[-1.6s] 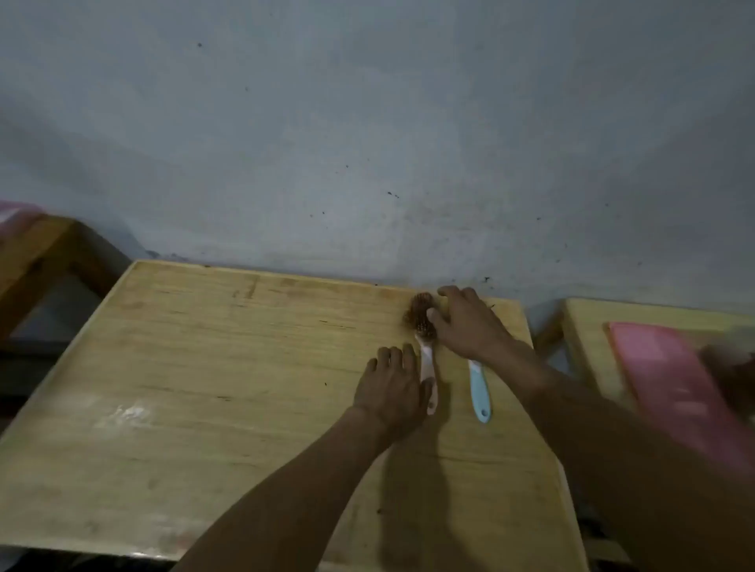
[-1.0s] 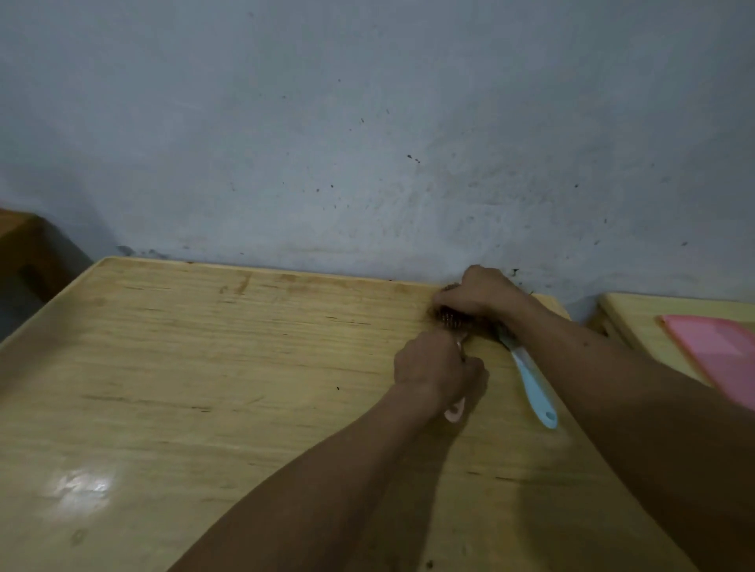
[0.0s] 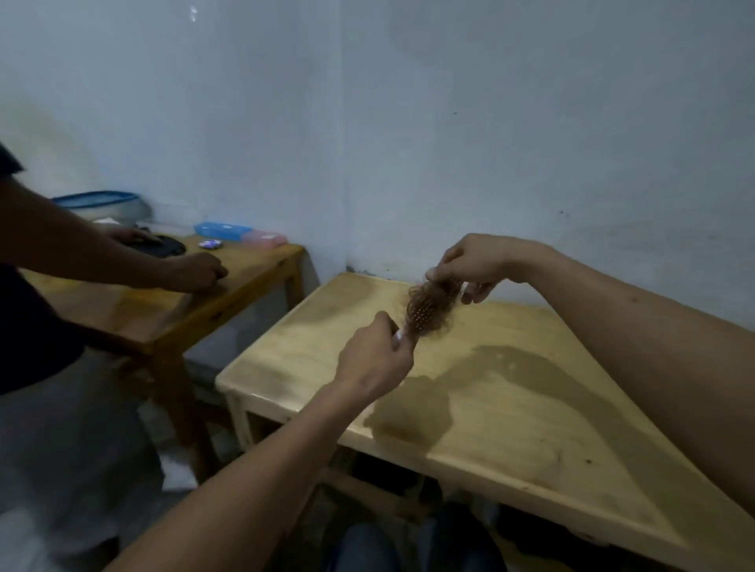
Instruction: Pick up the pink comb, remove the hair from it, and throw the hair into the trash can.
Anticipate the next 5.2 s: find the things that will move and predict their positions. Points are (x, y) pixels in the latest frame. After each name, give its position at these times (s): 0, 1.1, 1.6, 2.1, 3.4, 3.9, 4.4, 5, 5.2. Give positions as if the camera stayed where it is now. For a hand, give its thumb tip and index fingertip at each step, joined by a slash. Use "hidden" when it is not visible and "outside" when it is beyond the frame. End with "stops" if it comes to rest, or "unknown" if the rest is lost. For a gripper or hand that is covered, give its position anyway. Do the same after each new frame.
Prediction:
pink comb: (409, 330) (121, 524) outside outside outside outside outside outside outside
clump of brown hair: (431, 305) (196, 489) outside outside outside outside outside outside outside
left hand: (417, 323)/(397, 334) (174, 510)/(123, 517) outside outside outside outside outside outside outside
right hand: (429, 275)/(440, 287) (179, 477)/(166, 476) outside (96, 564)/(103, 562) outside/(115, 563) (111, 561)/outside outside outside outside

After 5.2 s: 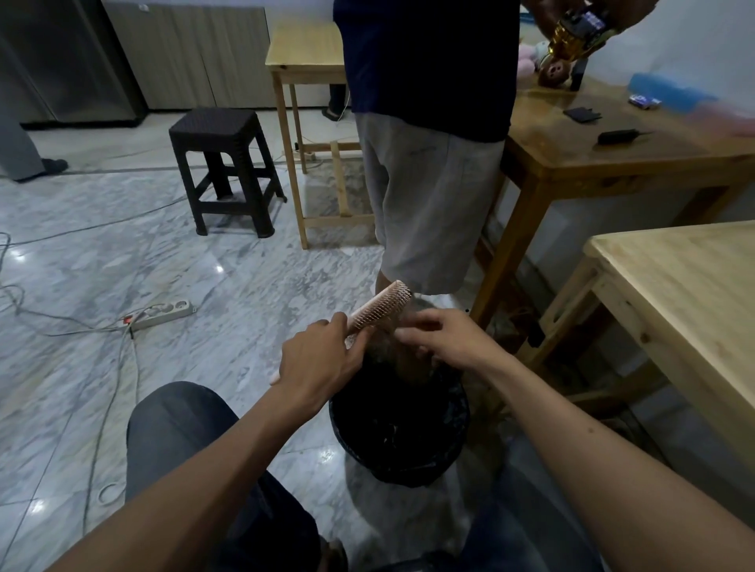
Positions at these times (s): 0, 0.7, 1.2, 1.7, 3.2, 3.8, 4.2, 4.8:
pink comb: (357, 322) (372, 327) (362, 316) (347, 301) (378, 309) (383, 314) (398, 323) (372, 306)
clump of brown hair: (399, 341) (410, 348) (406, 345) (406, 354) (437, 367) (429, 417) stops
left hand: (370, 324)/(342, 332) (365, 339)/(351, 346) (356, 322)/(343, 332) (346, 303)/(332, 320) (369, 319)/(357, 326) (370, 340)/(375, 318) (383, 345)/(387, 333) (361, 323)/(356, 311)
right hand: (397, 329)/(400, 323) (410, 335)/(410, 341) (428, 334)/(418, 314) (428, 351)/(425, 354) (434, 330)/(433, 340) (424, 344)/(424, 351) (396, 361)/(395, 350) (417, 354)/(416, 320)

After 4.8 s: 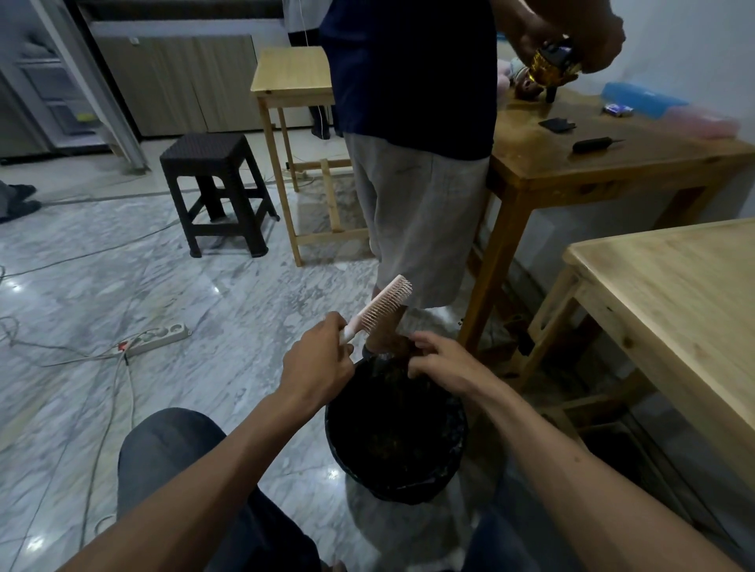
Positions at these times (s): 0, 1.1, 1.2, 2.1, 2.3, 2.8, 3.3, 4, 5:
pink comb: (359, 323) (361, 317) (345, 315) (344, 316) (355, 322) (377, 336) (366, 328) (354, 331) (366, 308)
left hand: (348, 340)/(343, 329) (351, 336)/(348, 335) (334, 333)/(331, 338) (337, 348)/(335, 324) (351, 341)/(346, 342) (367, 353)/(364, 343) (359, 343)/(353, 338) (345, 342)/(337, 338) (353, 333)/(352, 327)
right hand: (406, 368)/(405, 334) (399, 321)/(395, 332) (410, 325)/(406, 336) (422, 346)/(419, 350) (416, 374)/(403, 346) (393, 337)/(398, 347) (402, 353)/(400, 333) (430, 328)/(424, 324) (406, 365)/(416, 382)

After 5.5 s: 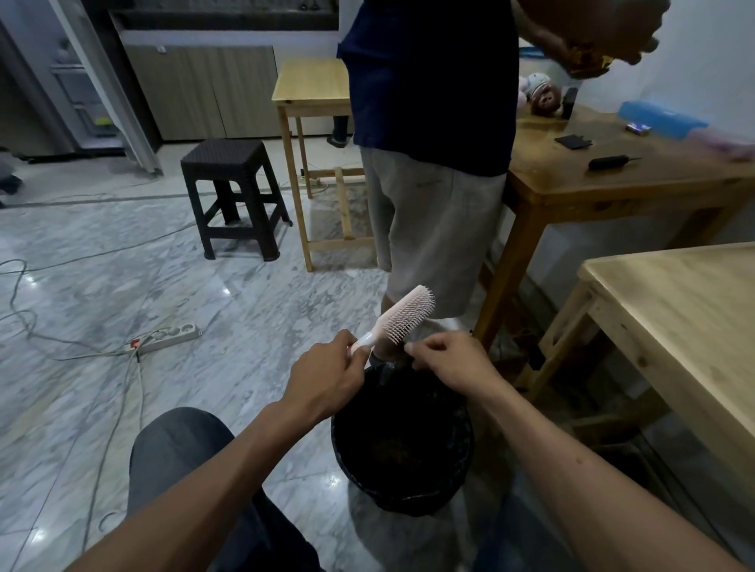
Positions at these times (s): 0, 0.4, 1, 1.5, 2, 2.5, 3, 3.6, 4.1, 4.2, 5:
pink comb: (377, 331) (379, 345) (371, 331) (390, 337) (399, 330) (379, 331) (372, 334) (410, 331) (416, 330) (413, 330) (389, 316)
left hand: (365, 341)/(355, 346) (360, 350)/(348, 356) (355, 341)/(343, 345) (372, 356)/(365, 348) (378, 343)/(375, 339) (357, 341)/(355, 344) (354, 341)/(348, 349) (385, 321)/(381, 308) (387, 364)/(383, 356) (368, 372)/(368, 363) (375, 335)/(365, 343)
right hand: (406, 345)/(412, 362) (423, 331)/(422, 347) (423, 383)/(428, 352) (431, 332)/(428, 336) (444, 305)/(428, 321) (420, 326)/(419, 344) (416, 398)/(416, 348) (402, 348)/(399, 358) (423, 323)/(417, 326) (425, 321)/(419, 321) (438, 361)/(433, 368)

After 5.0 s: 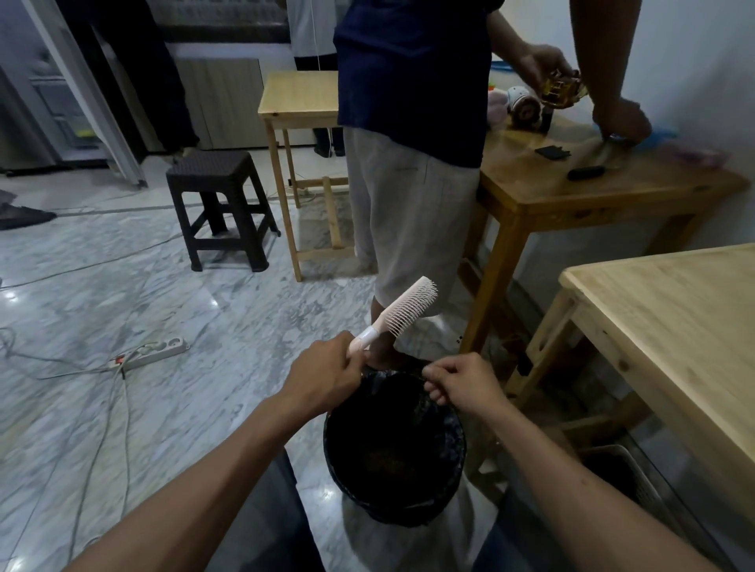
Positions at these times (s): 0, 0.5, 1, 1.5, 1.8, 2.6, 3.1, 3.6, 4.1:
pink comb: (379, 327) (376, 331) (389, 344) (417, 328) (413, 332) (383, 363) (382, 358) (443, 298) (701, 259)
left hand: (365, 347)/(355, 355) (360, 349)/(349, 356) (376, 380)/(367, 389) (386, 440)/(362, 353) (407, 361)/(398, 363) (336, 411)/(339, 392) (366, 374)/(355, 366) (423, 342)/(419, 324) (666, 308)/(661, 261)
right hand: (428, 370)/(423, 377) (437, 389)/(438, 388) (411, 317)/(408, 323) (429, 294)/(435, 280) (439, 310)/(440, 311) (428, 346)/(423, 360) (408, 332)/(411, 335) (474, 251)/(490, 257) outside

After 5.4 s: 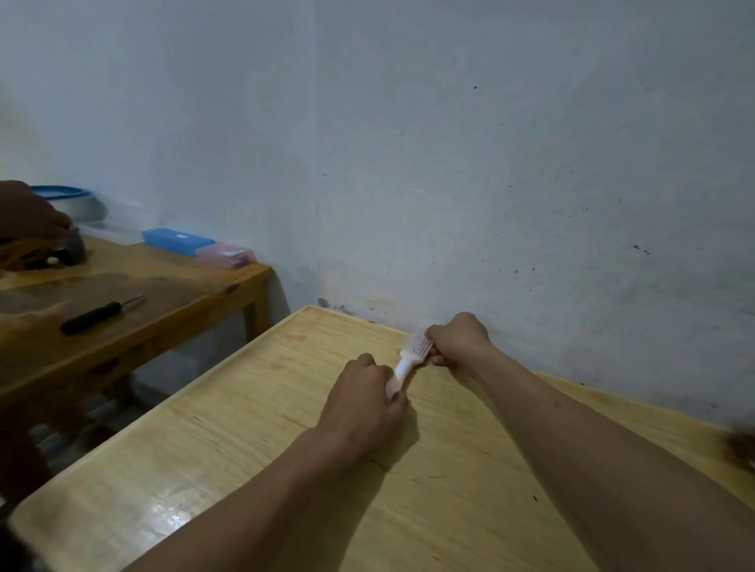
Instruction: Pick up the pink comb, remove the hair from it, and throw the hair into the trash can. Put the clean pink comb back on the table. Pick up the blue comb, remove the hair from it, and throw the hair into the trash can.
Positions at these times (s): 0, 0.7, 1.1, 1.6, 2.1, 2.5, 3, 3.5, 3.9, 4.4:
blue comb: hidden hidden outside outside outside (543, 536) outside outside outside outside
clump of brown hair: hidden hidden outside outside outside (521, 395) (126, 489) outside outside outside
left hand: (404, 382)/(394, 381) (524, 426)/(488, 382) outside/(705, 534) outside outside (521, 488)/(530, 535) outside outside unknown
right hand: (435, 333)/(436, 343) (526, 328)/(541, 330) (750, 415)/outside outside (736, 450)/outside (504, 426)/(520, 434) (136, 426)/(179, 467) outside outside outside

